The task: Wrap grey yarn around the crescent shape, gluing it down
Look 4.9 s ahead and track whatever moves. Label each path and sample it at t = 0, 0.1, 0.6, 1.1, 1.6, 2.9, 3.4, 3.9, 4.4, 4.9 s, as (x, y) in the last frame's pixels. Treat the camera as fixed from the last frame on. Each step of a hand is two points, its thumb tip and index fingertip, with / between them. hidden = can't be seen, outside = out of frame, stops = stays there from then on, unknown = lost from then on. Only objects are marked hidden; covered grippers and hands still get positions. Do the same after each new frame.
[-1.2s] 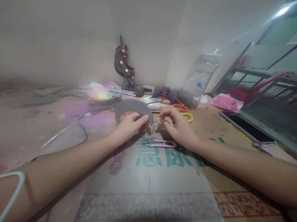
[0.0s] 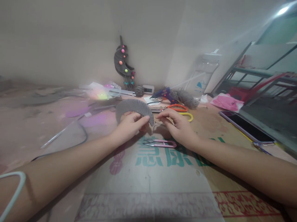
grey yarn-wrapped crescent: (133, 106) (133, 106) (132, 106) (133, 107) (133, 107) (131, 106) (134, 110) (140, 99) (132, 99) (134, 100)
grey yarn strand: (156, 124) (156, 124) (153, 128) (153, 130) (155, 131) (155, 125) (157, 123) (157, 124) (155, 119) (162, 129)
left hand: (151, 116)/(145, 128) (150, 117)/(145, 128) (150, 116)/(146, 126) (150, 116)/(147, 127) (151, 118)/(146, 129) (149, 114)/(146, 125) (155, 121)/(153, 128) (155, 119)/(153, 116) (145, 111)/(144, 117) (146, 112)/(145, 117)
right hand: (162, 118)/(157, 120) (161, 119)/(158, 120) (159, 125)/(150, 125) (158, 126)/(155, 128) (156, 122)/(154, 122) (156, 125)/(153, 119) (160, 119)/(155, 119) (154, 118)/(154, 121) (154, 120)/(153, 128) (170, 103)/(171, 107)

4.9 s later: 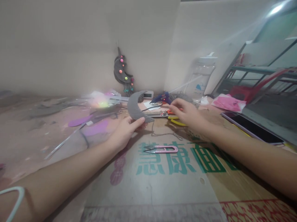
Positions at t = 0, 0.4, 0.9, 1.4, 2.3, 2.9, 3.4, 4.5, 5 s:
blue hot glue gun: (164, 97) (164, 97) (162, 96) (169, 93) (180, 125) (179, 125) (179, 124) (182, 112) (169, 90)
right hand: (169, 107)/(171, 111) (172, 108)/(171, 102) (165, 102)/(166, 97) (166, 100)/(169, 103) (172, 129)/(173, 133) (171, 129)/(175, 131) (172, 130)/(173, 128) (175, 116)/(179, 127) (165, 96)/(168, 98)

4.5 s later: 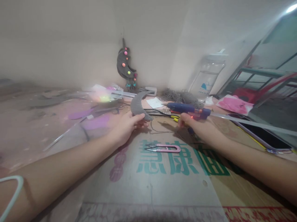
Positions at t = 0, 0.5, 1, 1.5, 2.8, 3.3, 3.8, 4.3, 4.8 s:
grey yarn-wrapped crescent: (136, 106) (133, 101) (135, 102) (126, 103) (129, 117) (132, 117) (136, 122) (135, 122) (130, 120)
blue hot glue gun: (188, 111) (175, 88) (164, 95) stops
grey yarn strand: (159, 131) (159, 131) (159, 131) (161, 121) (161, 124) (162, 128) (163, 129) (164, 129) (168, 125)
left hand: (147, 115)/(146, 117) (146, 115)/(143, 119) (146, 116)/(143, 120) (148, 117)/(147, 119) (152, 124)/(154, 123) (155, 130)/(158, 129) (155, 135)/(159, 136) (155, 134)/(159, 134) (155, 130)/(160, 125)
right hand: (180, 115)/(183, 127) (170, 94)/(172, 96) (163, 100)/(165, 101) (157, 116)/(155, 118) (161, 127)/(160, 126) (167, 130)/(164, 129) (164, 123)/(163, 125) (167, 126)/(164, 129) (173, 123)/(169, 120)

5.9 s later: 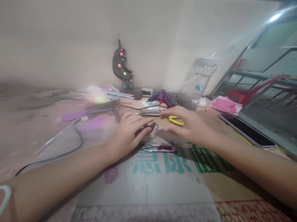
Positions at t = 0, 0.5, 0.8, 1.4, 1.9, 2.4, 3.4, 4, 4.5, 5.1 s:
grey yarn-wrapped crescent: (124, 119) (125, 119) (126, 118) (126, 119) (130, 123) (129, 122) (125, 121) (126, 120) (129, 122) (128, 122)
grey yarn strand: (157, 127) (157, 128) (156, 129) (158, 133) (160, 135) (177, 133) (160, 129) (157, 130) (160, 132) (164, 126)
left hand: (149, 129)/(154, 121) (150, 130)/(154, 125) (149, 129)/(153, 124) (150, 133)/(155, 130) (153, 141)/(160, 140) (152, 135)/(158, 131) (150, 131)/(155, 126) (152, 132)/(154, 129) (152, 139)/(158, 137) (152, 136)/(157, 133)
right hand: (164, 124)/(162, 118) (160, 129)/(157, 131) (157, 133)/(154, 130) (165, 142)/(163, 143) (164, 134)/(161, 135) (176, 109)/(162, 109) (158, 132)/(159, 125) (164, 136)/(161, 135) (165, 130)/(161, 133) (167, 119)/(162, 118)

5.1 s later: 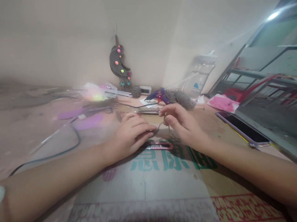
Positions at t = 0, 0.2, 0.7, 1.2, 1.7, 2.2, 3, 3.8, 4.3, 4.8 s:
grey yarn-wrapped crescent: (126, 120) (125, 119) (124, 118) (124, 119) (121, 117) (123, 116) (132, 118) (131, 113) stops
pink thread snips: (157, 146) (157, 146) (157, 146) (157, 146) (156, 146) (151, 150) (160, 141) (168, 128) (165, 129) (165, 129)
grey yarn strand: (162, 124) (161, 130) (157, 125) (155, 125) (157, 127) stops
left hand: (151, 134)/(155, 131) (150, 132)/(154, 128) (150, 130)/(153, 127) (149, 131)/(153, 129) (148, 127)/(152, 124) (148, 125)/(150, 123) (152, 135)/(150, 129) (153, 135)/(149, 126) (154, 138)/(150, 129) (155, 138)/(151, 129)
right hand: (165, 117)/(161, 116) (167, 118)/(168, 123) (157, 124)/(158, 128) (156, 125)/(157, 130) (156, 140)/(159, 139) (154, 146)/(149, 147) (163, 145)/(153, 138) (170, 128)/(164, 129) stops

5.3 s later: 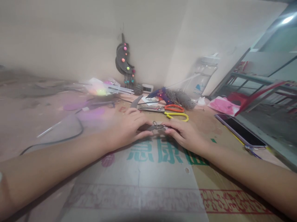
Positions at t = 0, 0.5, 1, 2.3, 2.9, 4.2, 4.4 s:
grey yarn-wrapped crescent: (134, 109) (134, 109) (134, 109) (131, 105) (137, 115) (135, 110) (135, 111)
pink thread snips: (163, 128) (164, 127) (164, 128) (159, 134) stops
right hand: (166, 129)/(160, 126) (166, 128)/(161, 126) (166, 129)/(161, 127) (161, 128)/(159, 130) (161, 126)/(158, 127) (157, 128)/(157, 132) (156, 128)/(158, 135)

